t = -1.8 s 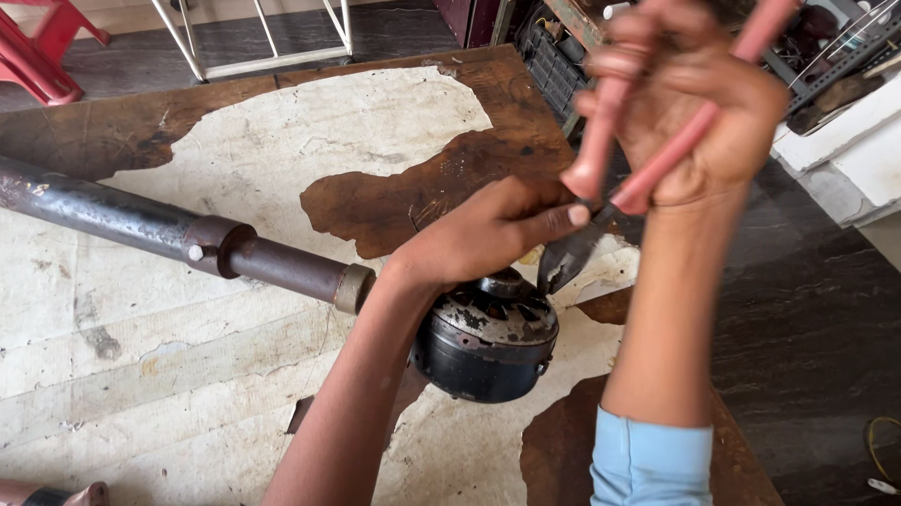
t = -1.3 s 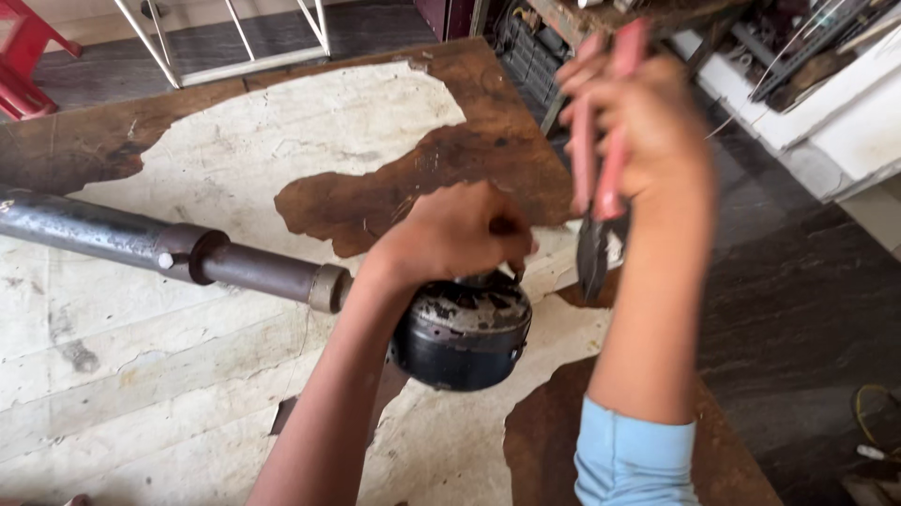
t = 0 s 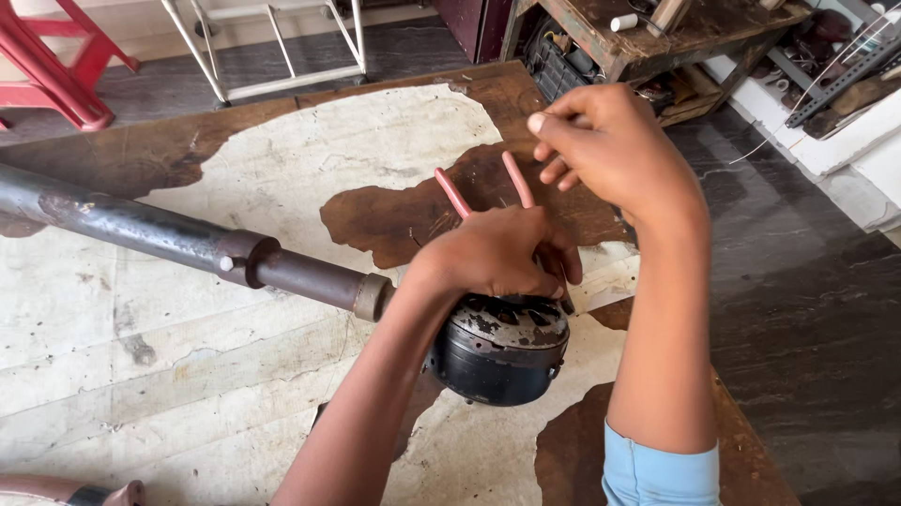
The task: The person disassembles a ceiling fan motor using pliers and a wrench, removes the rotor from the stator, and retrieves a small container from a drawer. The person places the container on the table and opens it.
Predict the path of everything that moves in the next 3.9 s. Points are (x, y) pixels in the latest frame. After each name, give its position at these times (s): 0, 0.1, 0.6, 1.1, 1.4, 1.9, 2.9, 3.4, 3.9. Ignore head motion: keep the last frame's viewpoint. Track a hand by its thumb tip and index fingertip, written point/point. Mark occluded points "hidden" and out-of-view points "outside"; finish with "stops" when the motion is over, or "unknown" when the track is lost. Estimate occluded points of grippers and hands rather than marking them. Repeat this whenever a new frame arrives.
black fan motor on metal pole: (500, 347) (493, 349) (491, 352) (483, 348) (482, 348) (480, 344) (479, 344) (483, 342) (490, 345)
left hand: (547, 297)/(566, 280) (554, 296)/(563, 280) (548, 298)/(545, 277) (550, 289)/(541, 275) (549, 290)/(561, 275) (544, 298)/(560, 277) (552, 298)/(556, 275) (544, 291)/(539, 267) (549, 279)/(550, 264)
right hand: (525, 118)/(526, 131) (531, 113)/(530, 121) (560, 90)/(552, 95) (560, 91)/(553, 98) (564, 89)/(555, 97) (571, 84)/(564, 95) (571, 80)/(557, 96) (558, 82)/(545, 91) (542, 89)/(533, 87)

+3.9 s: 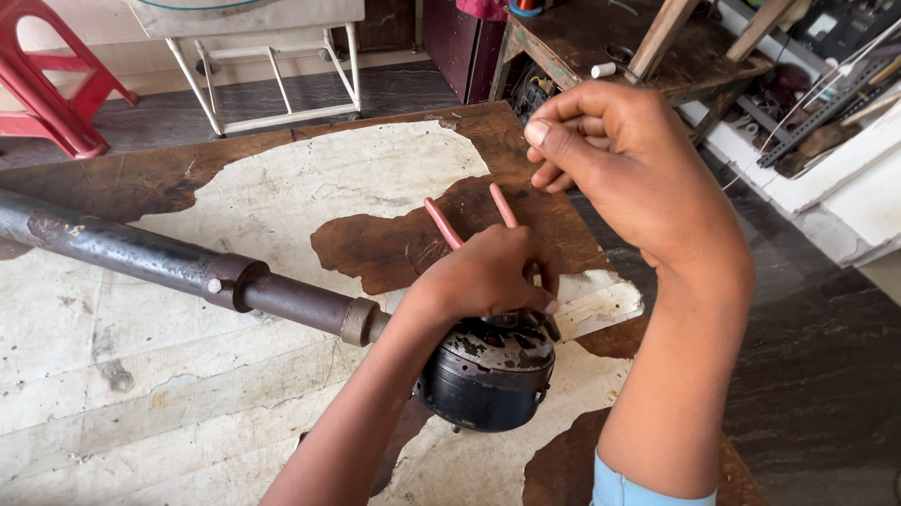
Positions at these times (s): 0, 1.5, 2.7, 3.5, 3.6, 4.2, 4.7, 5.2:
red-handled pliers: (507, 211) (507, 211) (463, 206) (680, 257) (661, 272) (676, 284) (727, 306) (720, 312)
black fan motor on metal pole: (486, 372) (481, 370) (479, 365) (485, 395) (481, 395) (483, 391) (477, 392) (477, 398)
left hand: (544, 309)/(545, 294) (555, 227)/(562, 227) (485, 270)/(468, 269) (525, 310)/(489, 312) (518, 312)/(489, 312) (513, 314)/(477, 313) (505, 320)/(476, 315) (515, 334)/(472, 322)
right hand: (539, 132)/(531, 130) (594, 124)/(581, 122) (461, 241)/(486, 211) (694, 132)/(748, 77) (664, 148)/(717, 86) (658, 156)/(706, 61) (731, 185)/(806, 87) (670, 174)/(742, 67)

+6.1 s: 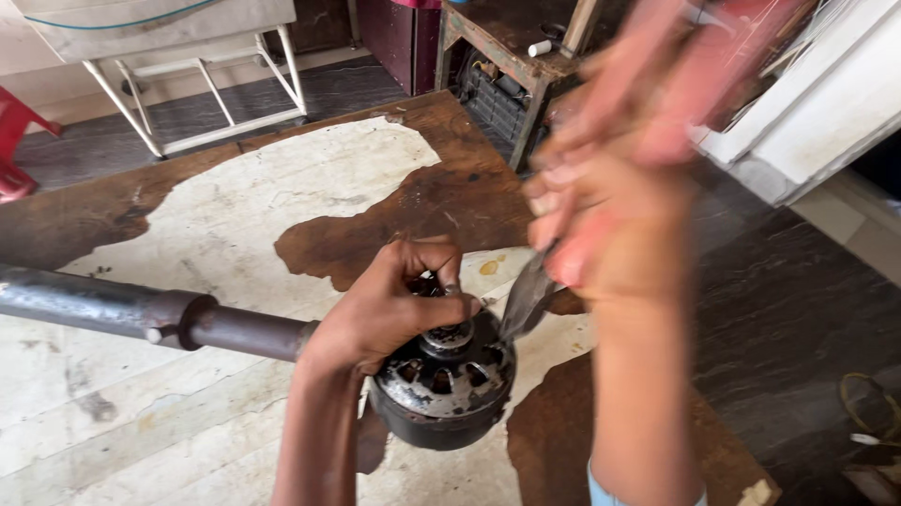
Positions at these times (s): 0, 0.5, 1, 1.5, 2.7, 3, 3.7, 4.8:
red-handled pliers: (574, 232) (553, 231) (572, 229) (621, 224) (573, 214) (570, 217) (444, 219) (430, 244)
black fan motor on metal pole: (443, 379) (446, 380) (451, 350) (445, 352) (439, 351) (445, 357) (446, 355) (462, 349)
left hand: (465, 310)/(427, 303) (468, 304)/(443, 308) (467, 289)/(434, 296) (461, 293)/(425, 294) (466, 298)/(424, 298) (468, 297)/(425, 295) (474, 304)/(432, 301) (399, 251)/(392, 253)
right hand: (588, 146)/(626, 42) (555, 151)/(583, 77) (586, 133)/(630, 52) (629, 141)/(735, 30) (592, 135)/(632, 52) (577, 127)/(618, 48) (435, 251)/(458, 226) (478, 366)/(410, 255)

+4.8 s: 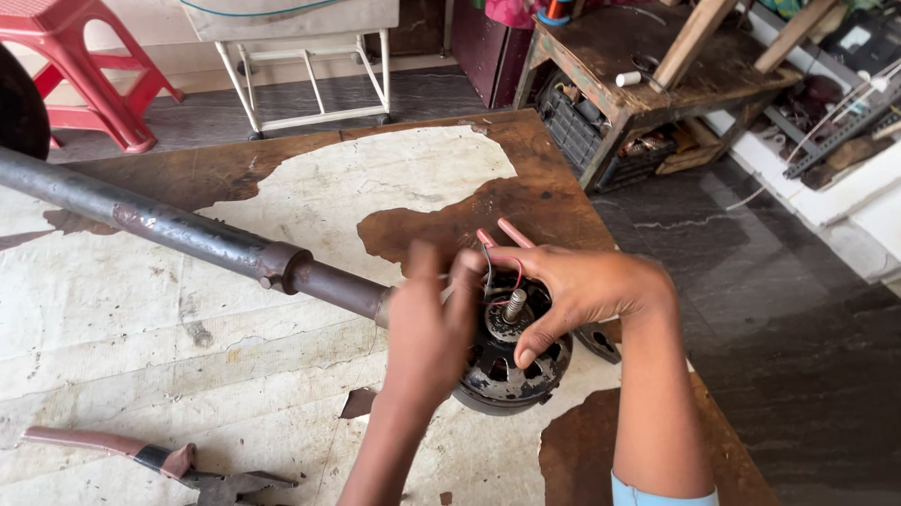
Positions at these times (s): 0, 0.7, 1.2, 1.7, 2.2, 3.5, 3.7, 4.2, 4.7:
black fan motor on metal pole: (510, 349) (497, 344) (496, 345) (501, 341) (502, 333) (502, 336) (495, 340) (502, 343) (496, 327)
left hand: (467, 249)/(457, 251) (506, 419)/(457, 276) (507, 405)/(461, 272) (508, 409)/(451, 245) (511, 398)/(442, 239) (533, 383)/(391, 249) (502, 339)/(385, 317) (414, 315)/(430, 303) (420, 311)/(430, 294)
right hand: (524, 365)/(471, 255) (503, 347)/(488, 279) (512, 371)/(500, 271) (507, 377)/(495, 264) (506, 362)/(484, 241) (522, 229)/(478, 254) (519, 224)/(476, 246) (517, 232)/(491, 255) (572, 207)/(502, 264)

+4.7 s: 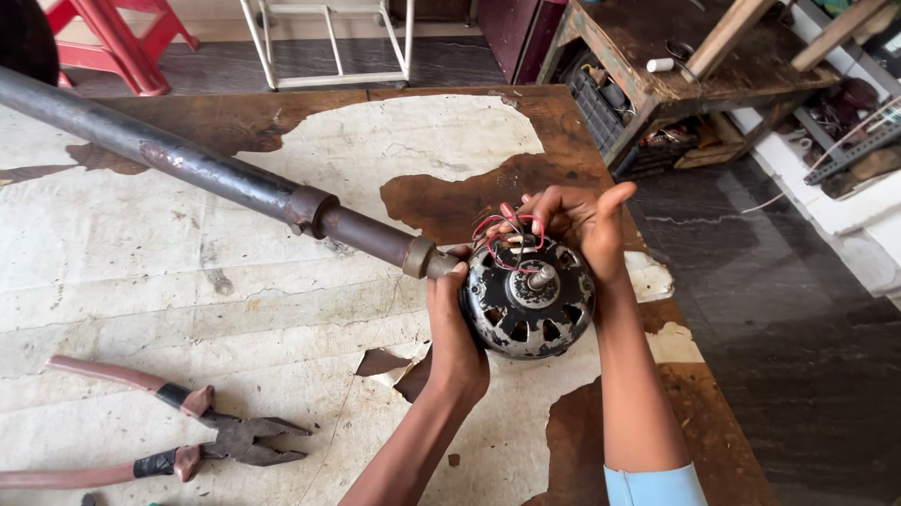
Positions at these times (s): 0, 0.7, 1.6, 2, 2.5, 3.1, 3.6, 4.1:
red-handled pliers: (552, 216) (552, 216) (617, 203) (604, 249) (567, 240) (516, 231) (505, 229) (502, 233)
black fan motor on metal pole: (528, 298) (516, 321) (503, 326) (502, 341) stops
left hand: (455, 271)/(465, 257) (458, 260)/(458, 272) (443, 291)/(444, 279) (437, 285)/(436, 272) (436, 284)/(437, 280) (442, 278)/(438, 266) (431, 279)/(427, 308) (445, 277)/(423, 280)
right hand: (628, 190)/(544, 238) (526, 201)/(511, 224) (683, 167)/(715, 171) (659, 270)/(661, 241) (553, 277)/(582, 228) (522, 240)/(529, 226) (502, 245)/(516, 228) (495, 249)/(510, 235)

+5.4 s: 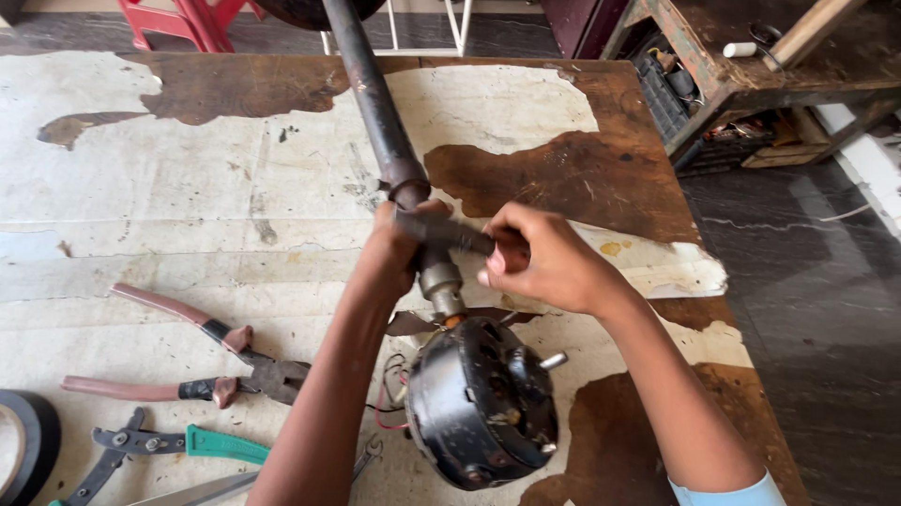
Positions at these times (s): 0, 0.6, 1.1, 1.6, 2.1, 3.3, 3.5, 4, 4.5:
red-handled pliers: (490, 250) (579, 284) (620, 280) (616, 315) (579, 319) (526, 212) (543, 208) (550, 223) (576, 195)
black fan motor on metal pole: (481, 403) (496, 403) (511, 393) (528, 389) (476, 324) (440, 239) (451, 232) stops
left hand: (439, 205)/(429, 207) (517, 451)/(486, 305) (565, 467)/(485, 289) (575, 463)/(492, 295) (502, 371)/(454, 232) (480, 241)/(445, 164) (470, 179)/(450, 169) (450, 181)/(443, 160) (457, 179)/(448, 169)
right hand: (488, 276)/(496, 245) (542, 322)/(545, 275) (594, 320)/(597, 288) (609, 365)/(576, 308) (561, 355)/(572, 330) (513, 245)/(520, 221) (518, 239)/(534, 220) (541, 258)/(556, 233) (556, 228)/(554, 218)

